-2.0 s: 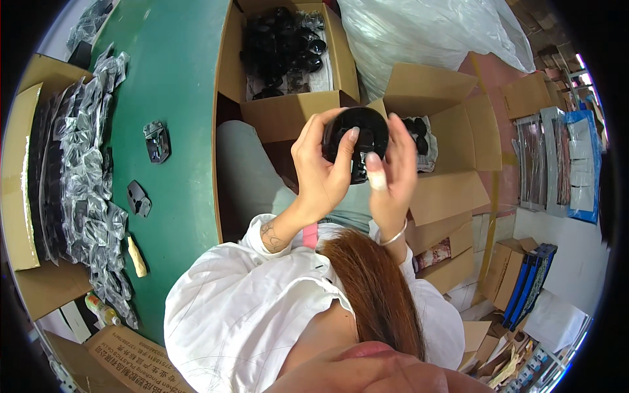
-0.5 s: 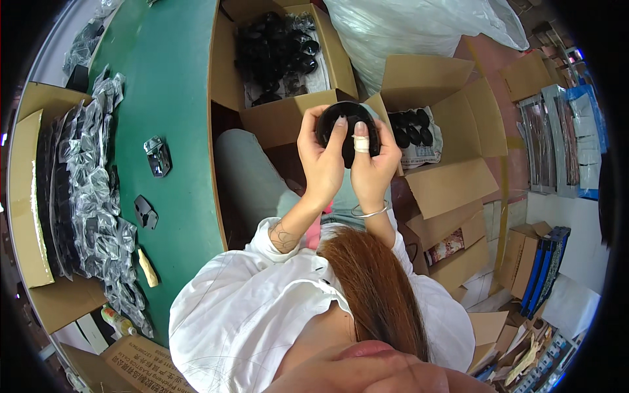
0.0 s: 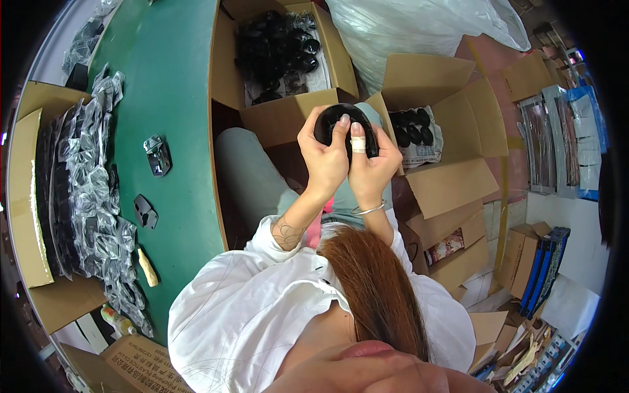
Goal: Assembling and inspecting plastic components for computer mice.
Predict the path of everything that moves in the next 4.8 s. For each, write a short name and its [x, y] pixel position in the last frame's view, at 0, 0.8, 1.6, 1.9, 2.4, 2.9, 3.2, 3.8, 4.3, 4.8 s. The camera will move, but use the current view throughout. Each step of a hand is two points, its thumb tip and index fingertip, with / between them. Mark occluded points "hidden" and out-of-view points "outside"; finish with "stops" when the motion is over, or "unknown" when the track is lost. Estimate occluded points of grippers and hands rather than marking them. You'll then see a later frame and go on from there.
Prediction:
black mouse shell with button cover: [346, 132] [347, 126] [362, 146] [362, 145] [353, 137] [360, 154] [361, 163] [363, 164] [334, 132] [336, 133]
left hand: [346, 120]/[345, 116] [344, 114]/[345, 105] [371, 143]/[379, 129] [369, 143]/[377, 127] [367, 138]/[371, 119] [373, 157]/[380, 135] [377, 167]/[383, 148] [375, 162]/[383, 150] [329, 125]/[325, 100] [338, 120]/[329, 106]
right hand: [352, 128]/[357, 126] [351, 122]/[354, 123] [361, 144]/[366, 136] [361, 145]/[365, 138] [350, 136]/[360, 131] [355, 152]/[362, 140] [360, 162]/[367, 151] [359, 159]/[363, 147] [350, 141]/[356, 130] [356, 137]/[362, 131]

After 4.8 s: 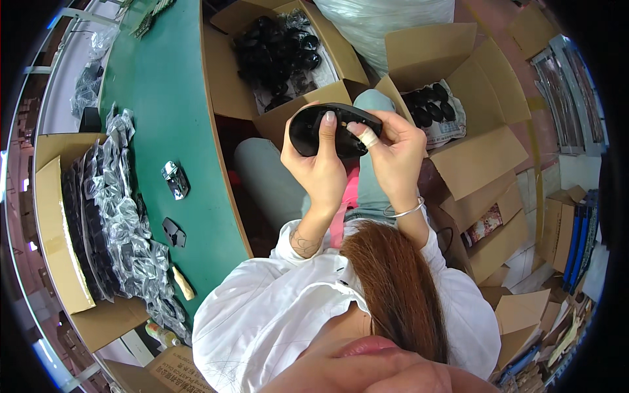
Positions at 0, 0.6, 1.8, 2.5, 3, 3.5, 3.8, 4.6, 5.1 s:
black mouse shell with button cover: [334, 130] [326, 128] [356, 130] [353, 128] [360, 137] [373, 148] [372, 149] [377, 146] [385, 155]
left hand: [331, 116]/[320, 104] [319, 113]/[310, 105] [351, 119]/[353, 112] [343, 120]/[343, 109] [365, 134]/[367, 113] [385, 148]/[384, 124] [384, 148]/[383, 126] [373, 137]/[375, 133] [383, 145]/[381, 141]
right hand: [357, 129]/[362, 122] [347, 129]/[354, 130] [359, 119]/[366, 119] [355, 120]/[363, 122] [357, 136]/[365, 121] [375, 145]/[378, 136] [373, 148]/[374, 139] [384, 140]/[386, 142] [388, 145]/[396, 148]

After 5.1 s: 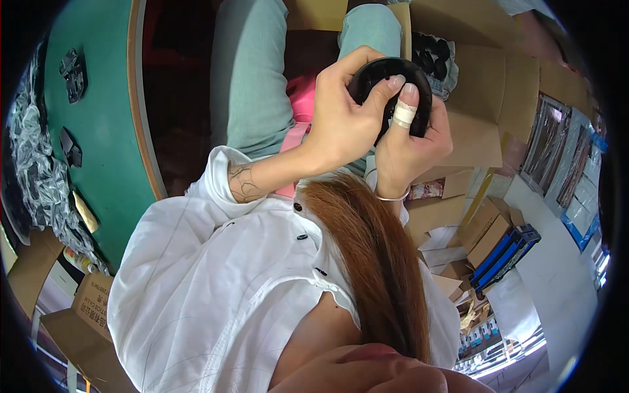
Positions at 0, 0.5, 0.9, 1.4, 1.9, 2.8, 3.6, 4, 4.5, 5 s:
black mouse shell with button cover: [391, 96] [381, 79] [366, 67] [373, 76] [377, 81] [361, 68] [396, 92] [433, 130] [399, 89] [385, 74]
left hand: [398, 85]/[395, 77] [370, 74]/[374, 68] [360, 56]/[363, 53] [368, 62]/[376, 55] [375, 68]/[380, 56] [360, 51]/[359, 41] [394, 80]/[397, 56] [433, 126]/[451, 126] [493, 130]/[499, 125] [495, 6]/[525, 49]
right hand: [404, 87]/[406, 94] [389, 70]/[387, 77] [370, 63]/[372, 69] [375, 78]/[388, 76] [383, 75]/[382, 81] [381, 80]/[381, 79] [414, 96]/[409, 80] [450, 123]/[423, 105] [443, 101]/[432, 91] [387, 75]/[392, 78]

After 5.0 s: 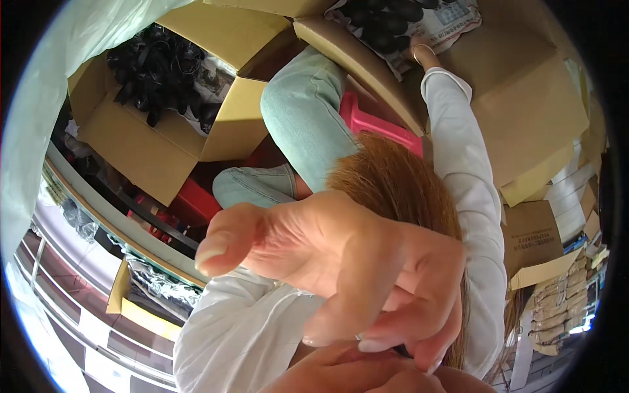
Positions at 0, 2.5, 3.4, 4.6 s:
black mouse button cover: [197, 289] [197, 289] [197, 306] [234, 331]
left hand: [208, 249]/[310, 339] [216, 389]/outside [234, 200]/[234, 197] [213, 310]/[189, 275]
right hand: [401, 46]/[410, 42] [427, 22]/[421, 2] [202, 299]/[195, 300] [251, 325]/[235, 328]

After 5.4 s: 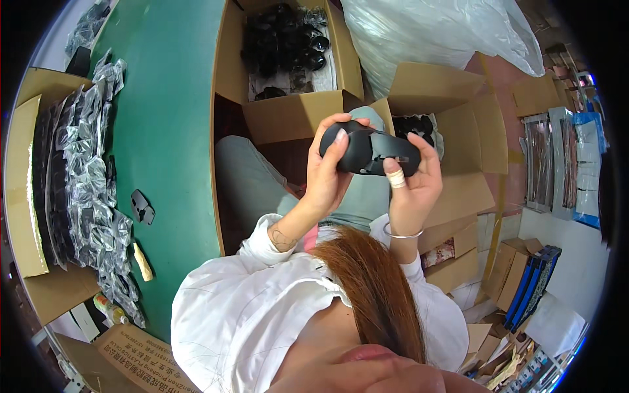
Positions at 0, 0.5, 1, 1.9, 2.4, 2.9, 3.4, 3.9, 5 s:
black mouse shell: [362, 149] [359, 146] [363, 143] [375, 146] [359, 143] [348, 137] [359, 136] [355, 134] [359, 142]
black mouse button cover: [393, 152] [377, 154] hidden hidden hidden hidden hidden hidden hidden
left hand: [345, 138]/[350, 115] [331, 125]/[348, 112] [358, 147]/[357, 130] [364, 146]/[361, 122] [349, 138]/[352, 128] [342, 130]/[343, 123] [352, 134]/[352, 123] [350, 130]/[348, 122] [358, 134]/[358, 125]
right hand: [385, 158]/[409, 132] [374, 171]/[380, 149] [366, 178]/[358, 172] [370, 137]/[371, 134] [354, 138]/[358, 137] [349, 132]/[352, 132] [354, 132]/[358, 135] [355, 131]/[358, 136] [365, 134]/[364, 142]

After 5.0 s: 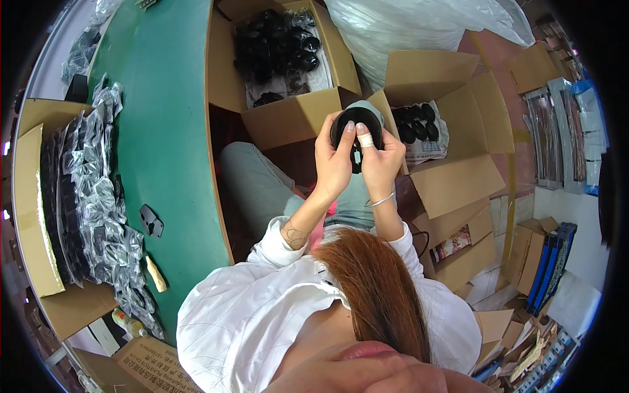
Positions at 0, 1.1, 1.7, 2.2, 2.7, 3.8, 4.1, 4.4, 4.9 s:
black mouse shell: [356, 136] [352, 133] [347, 134] [344, 136] [339, 132] [378, 136] [417, 144] [416, 144] [390, 161]
left hand: [354, 127]/[353, 118] [346, 130]/[346, 124] [347, 126]/[347, 122] [343, 128]/[341, 124] [337, 122]/[335, 115] [378, 140]/[377, 126] [408, 137]/[423, 129] [422, 121]/[426, 102] [385, 125]/[384, 113]
right hand: [361, 127]/[361, 135] [353, 129]/[352, 131] [355, 130]/[357, 127] [349, 133]/[353, 131] [348, 131]/[348, 129] [389, 142]/[389, 132] [430, 139]/[421, 135] [414, 134]/[407, 137] [393, 167]/[397, 157]

